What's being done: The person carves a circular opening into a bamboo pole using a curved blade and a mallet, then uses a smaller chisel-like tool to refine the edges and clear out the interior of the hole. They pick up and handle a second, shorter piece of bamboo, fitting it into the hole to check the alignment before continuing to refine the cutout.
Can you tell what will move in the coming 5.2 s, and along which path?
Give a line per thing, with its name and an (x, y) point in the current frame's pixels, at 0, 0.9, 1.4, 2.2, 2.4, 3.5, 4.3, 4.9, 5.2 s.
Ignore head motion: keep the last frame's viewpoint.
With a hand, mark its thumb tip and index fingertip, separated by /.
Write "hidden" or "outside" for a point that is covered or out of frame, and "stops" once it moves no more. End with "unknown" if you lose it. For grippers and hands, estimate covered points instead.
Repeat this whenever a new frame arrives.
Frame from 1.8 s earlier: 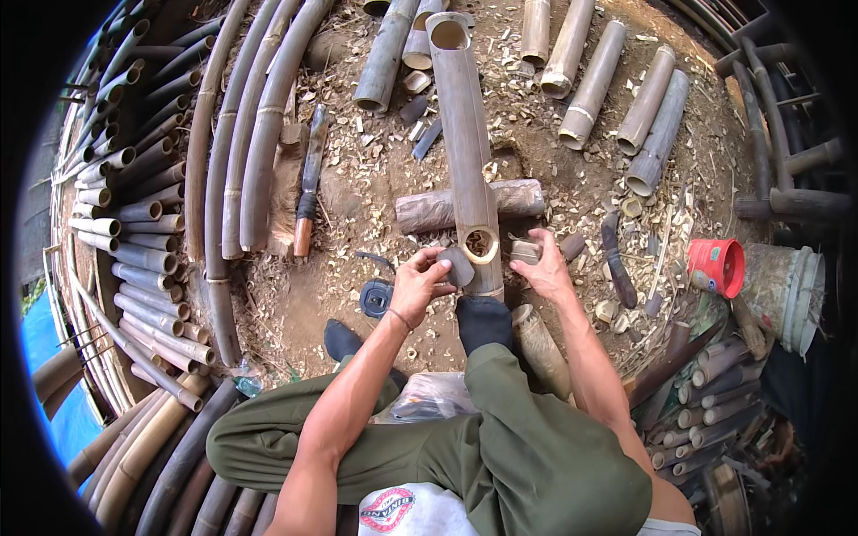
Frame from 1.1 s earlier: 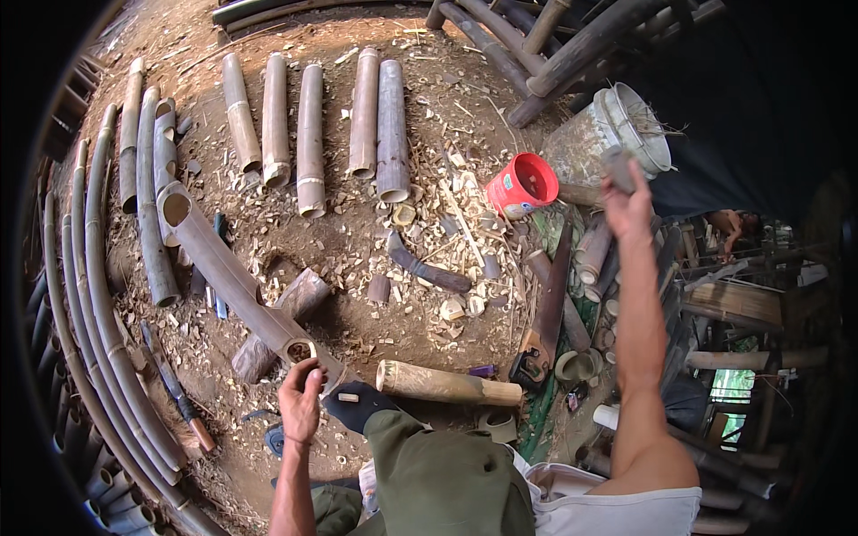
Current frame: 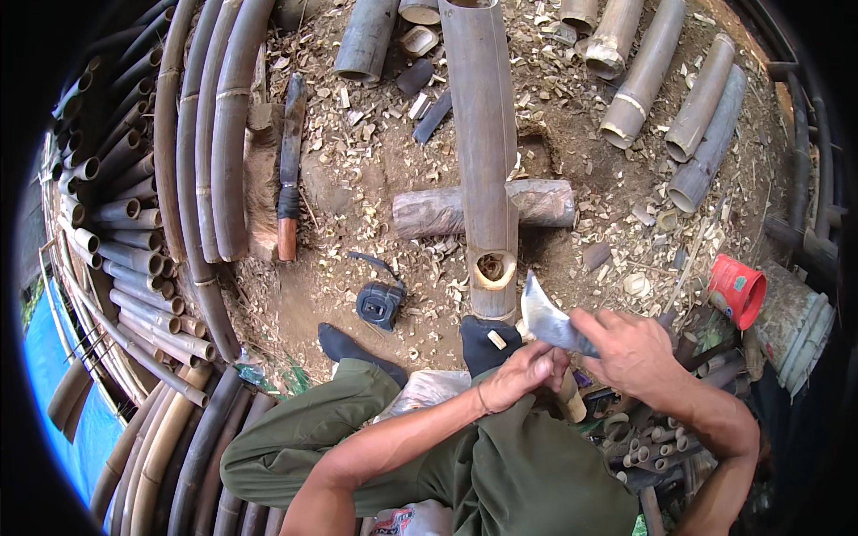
curved carving knife with dark handle: (570, 335) (538, 313) (552, 248) (471, 280) (460, 297) (505, 339) (466, 321) (488, 332) (445, 321)
left hand: (537, 363)/(573, 347) (535, 287)/(528, 319) (484, 258)/(522, 282) (445, 298)/(445, 283) (443, 314)/(429, 301) (488, 371)/(478, 349) (424, 328)/(433, 316) (462, 357)/(459, 332) (404, 334)/(417, 313)
right hand: (588, 351)/(583, 313) (534, 332)/(534, 290) (526, 278)/(530, 267) (502, 269)/(481, 272) (486, 277)/(466, 288) (503, 309)/(495, 313) (487, 307)/(470, 305) (495, 309)/(483, 314) (473, 310)/(454, 308)

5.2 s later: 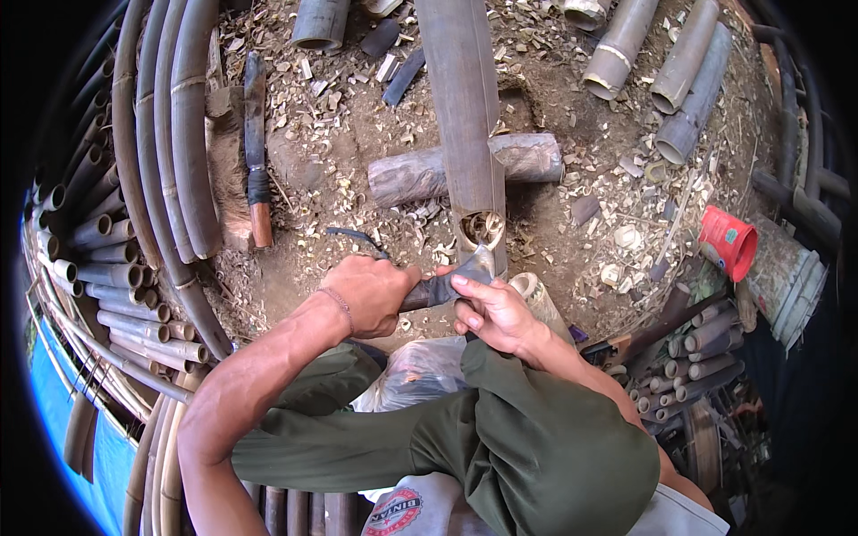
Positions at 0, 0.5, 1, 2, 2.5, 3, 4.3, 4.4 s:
curved carving knife with dark handle: (432, 291) (440, 290) (492, 297) (450, 198) (540, 301) (558, 225) (517, 287) (496, 286)
left hand: (391, 310)/(402, 286) (396, 304)/(404, 284) (491, 332)/(483, 307) (470, 227)/(449, 216) (540, 288)/(505, 290) (491, 216)/(516, 222) (506, 263)/(518, 291) (492, 264)/(494, 295)
right hand: (460, 277)/(440, 276) (468, 278)/(446, 274) (494, 270)/(493, 277) (513, 216)/(481, 218) (532, 298)/(530, 268) (528, 251)/(528, 236) (524, 298)/(522, 282) (498, 303)/(499, 285)

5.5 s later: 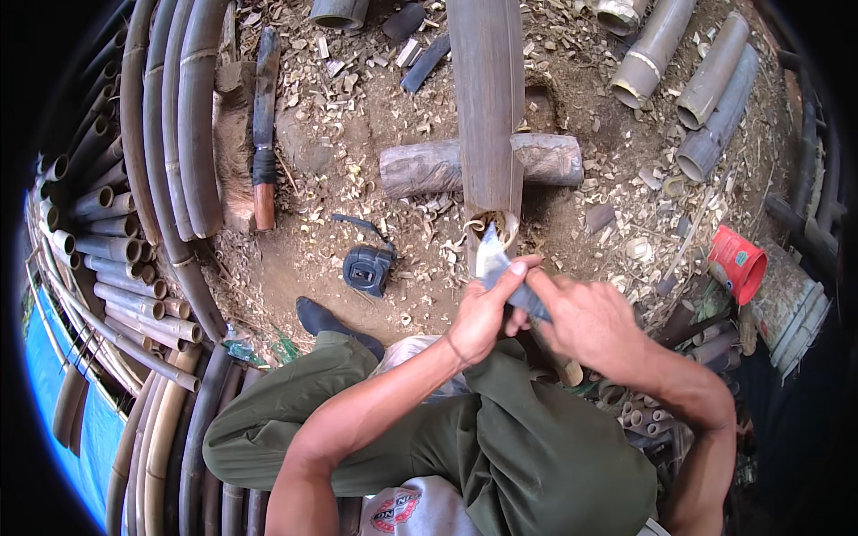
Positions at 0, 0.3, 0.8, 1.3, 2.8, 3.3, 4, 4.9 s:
curved carving knife with dark handle: (527, 297) (528, 293) (503, 287) (561, 216) (467, 297) (461, 243) (508, 244) (503, 302)
left hand: (513, 264)/(535, 267) (519, 263)/(538, 281) (506, 254)/(505, 283) (497, 221)/(529, 213) (454, 338)/(443, 302) (420, 250)/(419, 229) (468, 233)/(459, 222) (506, 340)/(494, 314)
right hand: (542, 320)/(536, 277) (540, 314)/(540, 285) (505, 307)/(508, 267) (542, 244)/(541, 228) (472, 269)/(468, 283) (502, 225)/(479, 221) (525, 224)/(500, 215) (503, 268)/(499, 272)

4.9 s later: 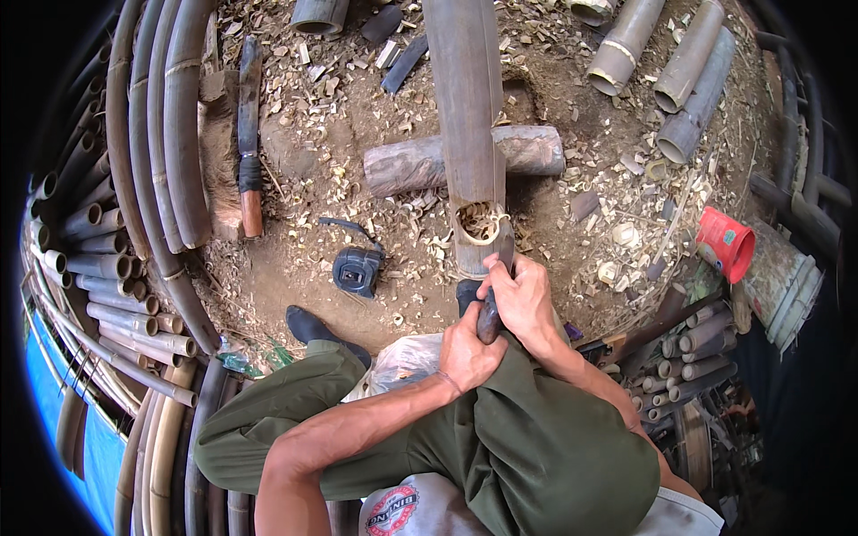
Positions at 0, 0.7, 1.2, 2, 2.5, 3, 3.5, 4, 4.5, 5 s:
curved carving knife with dark handle: (493, 295) (434, 293) (430, 291) (439, 259) (444, 144) (529, 298) (568, 250) (499, 284) (488, 276) (523, 279)
left hand: (499, 333)/(485, 308) (398, 324)/(409, 289) (396, 319)/(405, 287) (421, 294)/(411, 277) (474, 180)/(460, 175) (537, 357)/(495, 316) (523, 240)/(553, 249) (491, 264)/(495, 295) (487, 246)/(481, 276) (513, 253)/(535, 261)
right hand: (491, 260)/(487, 265) (461, 278)/(446, 278) (461, 276)/(444, 275) (432, 261)/(428, 255) (513, 205)/(488, 203) (543, 308)/(526, 254) (571, 272)/(557, 252) (500, 306)/(492, 293) (488, 300)/(492, 267) (542, 296)/(540, 273)

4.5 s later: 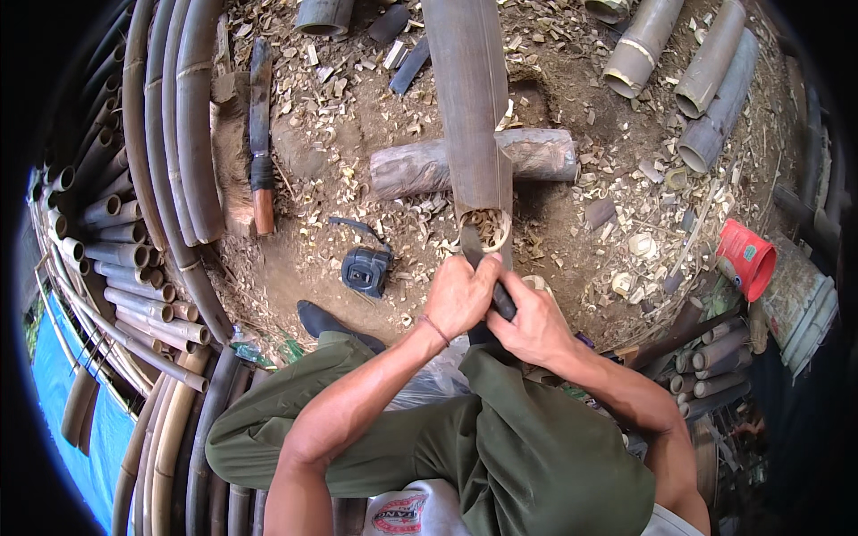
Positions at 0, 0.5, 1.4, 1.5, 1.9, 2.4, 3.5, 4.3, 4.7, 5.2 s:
curved carving knife with dark handle: (493, 284) (528, 289) (536, 252) (538, 243) (555, 199) (579, 278) (604, 251) (591, 243) (599, 232) (538, 330)
left hand: (493, 253)/(487, 283) (518, 262)/(542, 270) (532, 233)/(541, 246) (527, 224)/(548, 234) (469, 216)/(503, 212) (570, 350)/(550, 278) (519, 253)/(471, 209) (516, 253)/(473, 212) (513, 256)/(472, 213) (499, 265)/(486, 214)
right hand: (492, 309)/(498, 275) (546, 308)/(546, 284) (547, 278)/(541, 244) (553, 263)/(549, 238) (513, 242)/(514, 229) (572, 261)/(558, 265) (575, 248)/(596, 215) (572, 234)/(590, 213) (617, 207)/(619, 202) (510, 351)/(519, 341)

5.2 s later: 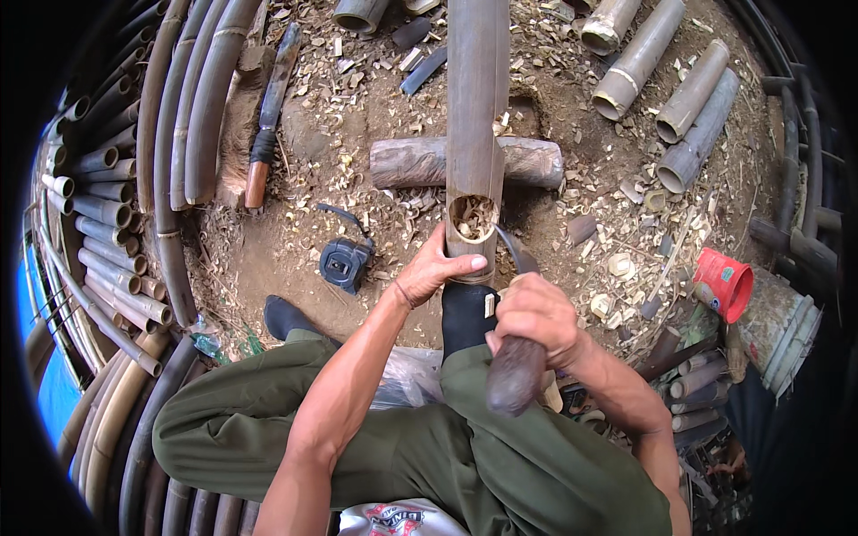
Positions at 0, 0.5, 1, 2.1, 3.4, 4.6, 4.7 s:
curved carving knife with dark handle: (524, 315) (487, 326) (503, 316) (486, 310) (514, 164) (495, 294) (547, 291)
left hand: (483, 260)/(472, 219) (483, 260)/(471, 219) (503, 250)/(476, 225) (471, 242)/(472, 225) (478, 214)/(464, 225) (436, 219)/(427, 217) (435, 208)/(448, 226)
right hand: (493, 338)/(504, 324) (470, 367)/(464, 345) (489, 343)/(484, 332) (477, 347)/(466, 335) (477, 156)/(487, 150) (474, 329)/(470, 318) (502, 322)/(498, 312)

